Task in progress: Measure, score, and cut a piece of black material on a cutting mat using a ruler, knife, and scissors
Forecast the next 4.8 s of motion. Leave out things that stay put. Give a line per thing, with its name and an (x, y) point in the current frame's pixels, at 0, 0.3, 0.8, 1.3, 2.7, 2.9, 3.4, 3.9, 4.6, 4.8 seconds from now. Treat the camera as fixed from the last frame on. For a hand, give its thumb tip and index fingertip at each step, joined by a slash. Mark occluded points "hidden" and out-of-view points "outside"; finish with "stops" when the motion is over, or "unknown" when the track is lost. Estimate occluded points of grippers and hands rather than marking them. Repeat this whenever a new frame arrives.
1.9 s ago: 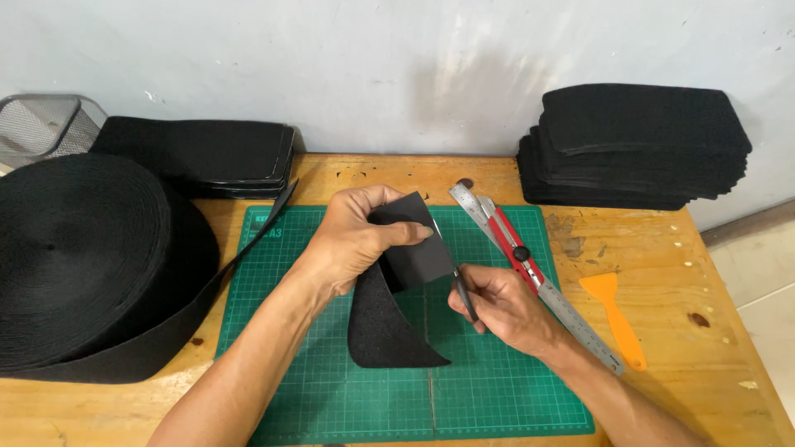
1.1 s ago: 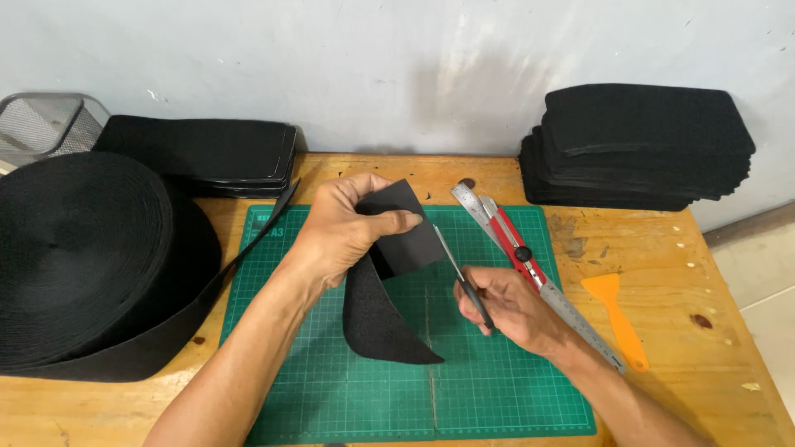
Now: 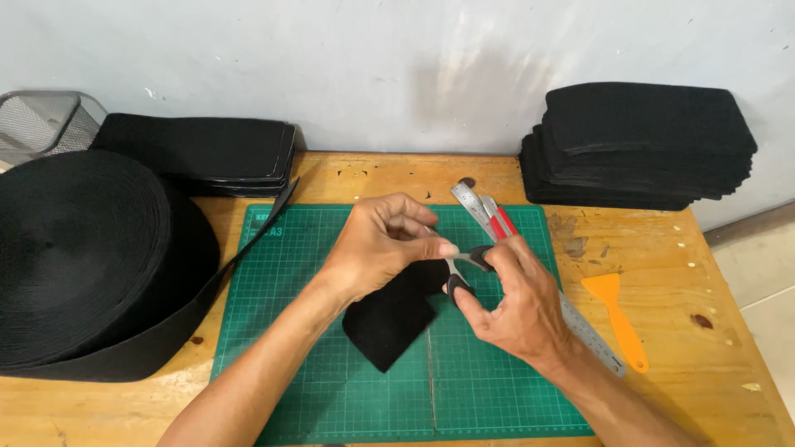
black rectangular fabric piece: (390, 310) (390, 310) (407, 287) (413, 268) (408, 200) (420, 229) (419, 207) (421, 200) (464, 222) (453, 239)
black-handled scissors: (455, 263) (457, 254) (485, 230) (504, 221) (502, 236) (495, 257) (485, 264) (490, 252) (575, 171) (528, 158)
left hand: (452, 256)/(438, 227) (413, 206)/(406, 202) (416, 258)/(420, 238) (387, 251)/(398, 237) (343, 156)/(325, 180) (374, 182)/(371, 181) (367, 176)/(371, 186) (386, 185)/(394, 164) (397, 264)/(416, 191) (408, 276)/(419, 269)
right hand: (452, 283)/(482, 266) (453, 281)/(489, 266) (474, 259)/(495, 238) (489, 249)/(516, 226) (490, 266)/(507, 240) (485, 281)/(502, 257) (477, 289)/(485, 270) (481, 281)/(494, 259) (571, 205)/(616, 176) (529, 186)/(561, 158)

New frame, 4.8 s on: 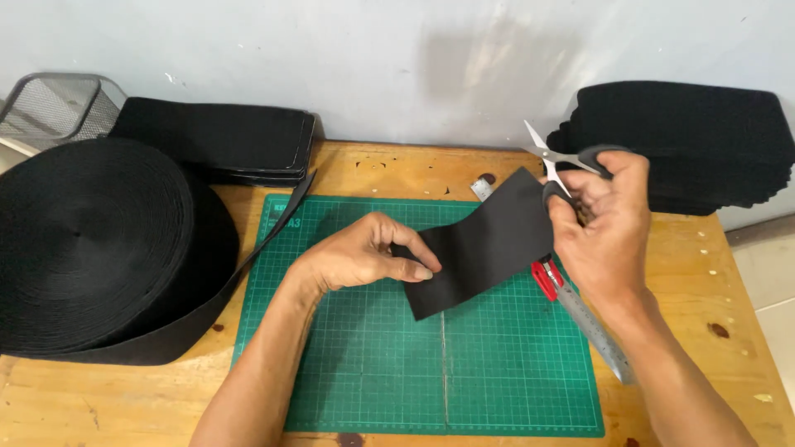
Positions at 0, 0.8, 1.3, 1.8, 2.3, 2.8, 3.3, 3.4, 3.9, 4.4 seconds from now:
black rectangular fabric piece: (478, 248) (429, 216) (417, 219) (393, 189) (404, 184) stops
black-handled scissors: (556, 163) (550, 215) (532, 212) (487, 256) stops
left hand: (427, 278)/(438, 271) (483, 262)/(484, 227) (485, 251)/(481, 221) (453, 208)/(436, 180) (463, 209)/(443, 178) (466, 211)/(446, 180) stops
right hand: (555, 192)/(592, 165) (521, 238)/(548, 225) (513, 235)/(532, 224) (481, 277)/(476, 297) (484, 278)/(475, 296) (484, 273)/(491, 301) (479, 281)/(480, 302) (488, 275)/(491, 303) (478, 278)/(482, 302) (481, 275)/(492, 303)

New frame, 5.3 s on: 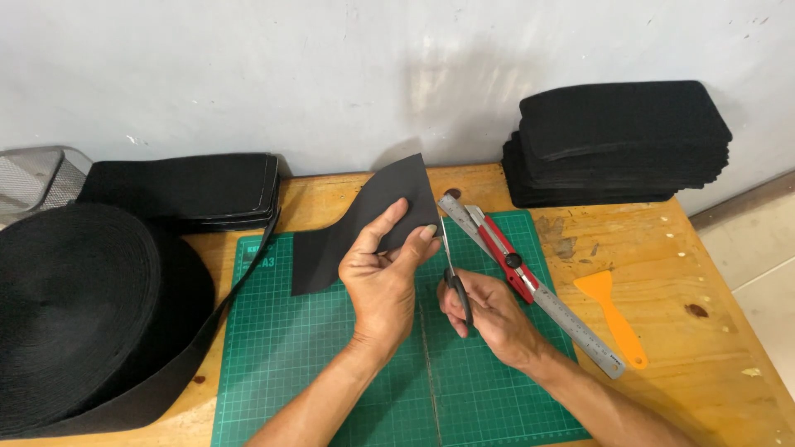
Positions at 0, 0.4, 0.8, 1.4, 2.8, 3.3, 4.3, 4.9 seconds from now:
black rectangular fabric piece: (364, 216) (366, 216) (363, 214) (367, 218) (391, 268) (396, 264) (378, 316) (389, 300)
black-handled scissors: (452, 272) (454, 272) (456, 267) (454, 266) (502, 229) (479, 249) (473, 256) (467, 261)
left hand: (426, 232)/(406, 206) (430, 235)/(408, 206) (425, 231)/(404, 206) (435, 239)/(413, 210) (464, 251)/(449, 238) (445, 282)/(423, 201) (439, 293)/(439, 237) (433, 258)/(407, 234)
right hand: (448, 291)/(463, 313) (448, 291)/(461, 312) (450, 282)/(458, 309) (453, 283)/(456, 311) (477, 246)/(491, 238) (460, 276)/(469, 255) (455, 284)/(474, 277) (451, 286)/(469, 280)

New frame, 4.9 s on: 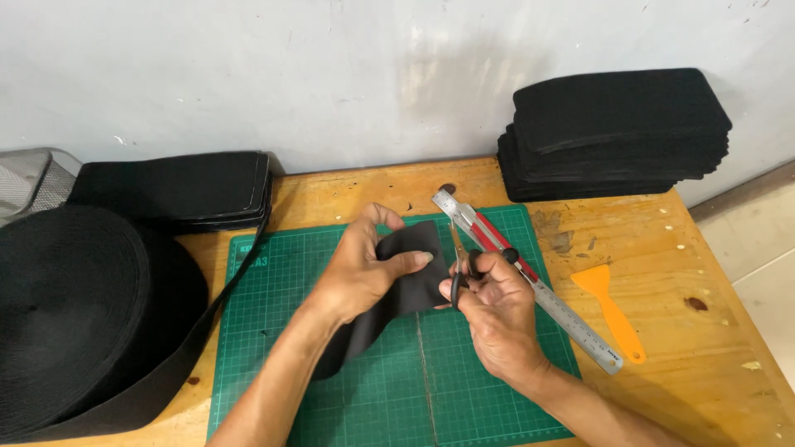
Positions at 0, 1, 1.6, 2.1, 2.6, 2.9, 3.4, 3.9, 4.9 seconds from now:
black rectangular fabric piece: (383, 300) (366, 292) (352, 288) (353, 291) (356, 294) (353, 295) (354, 298) (355, 303) (360, 306)
black-handled scissors: (461, 260) (463, 263) (436, 284) (437, 286) (438, 284) (435, 286) stops
left hand: (426, 257)/(399, 233) (410, 259)/(396, 243) (395, 252)/(382, 234) (397, 258)/(386, 239) (399, 251)/(390, 240) (399, 251)/(388, 240) (402, 256)/(394, 245) (402, 247)/(383, 246) (403, 253)/(386, 240)
right hand: (445, 284)/(463, 278) (452, 283)/(453, 285) (439, 312)/(439, 328) (439, 314)/(441, 331) (440, 311)/(441, 325) (437, 316)/(450, 330) (434, 314)/(441, 330) (437, 314)/(437, 328) (436, 314)/(449, 331)

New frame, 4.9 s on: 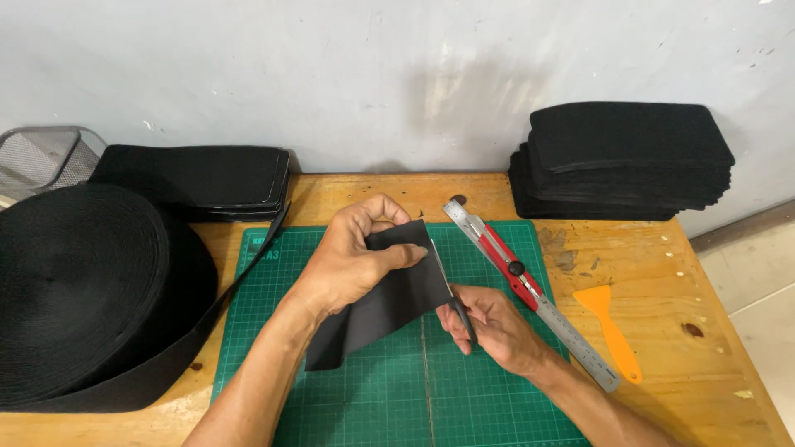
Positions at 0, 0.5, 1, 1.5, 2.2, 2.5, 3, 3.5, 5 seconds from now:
left hand: (421, 254)/(407, 240) (425, 258)/(416, 246) (422, 245)/(416, 254) (426, 248)/(421, 261) (424, 243)/(420, 264) (426, 247)/(423, 265) (426, 246)/(421, 264) (428, 250)/(425, 266) (419, 246)/(417, 242)

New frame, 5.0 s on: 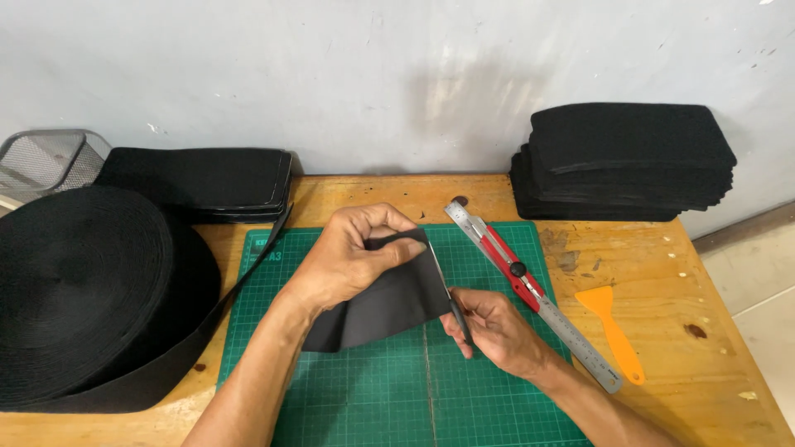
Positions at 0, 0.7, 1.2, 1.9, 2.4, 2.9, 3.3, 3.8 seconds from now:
black rectangular fabric piece: (375, 299) (375, 296) (375, 297) (376, 297) (386, 317) (386, 317) (385, 325) (415, 242)
black-handled scissors: (448, 294) (450, 294) (448, 293) (452, 291) (452, 277) (458, 266) (457, 268) (489, 247)
left hand: (420, 246)/(418, 242) (420, 247)/(395, 222) (420, 245)/(387, 222) (420, 245)/(389, 228) (447, 266)/(428, 228) (387, 218)/(388, 219) (409, 312)/(412, 289) (413, 231)/(372, 253)
right hand: (448, 314)/(451, 336) (450, 311)/(461, 335) (445, 313)/(461, 337) (450, 312)/(454, 330) (447, 297)/(477, 283) (456, 293)/(486, 279) (469, 296)/(474, 260) (479, 270)/(494, 252)

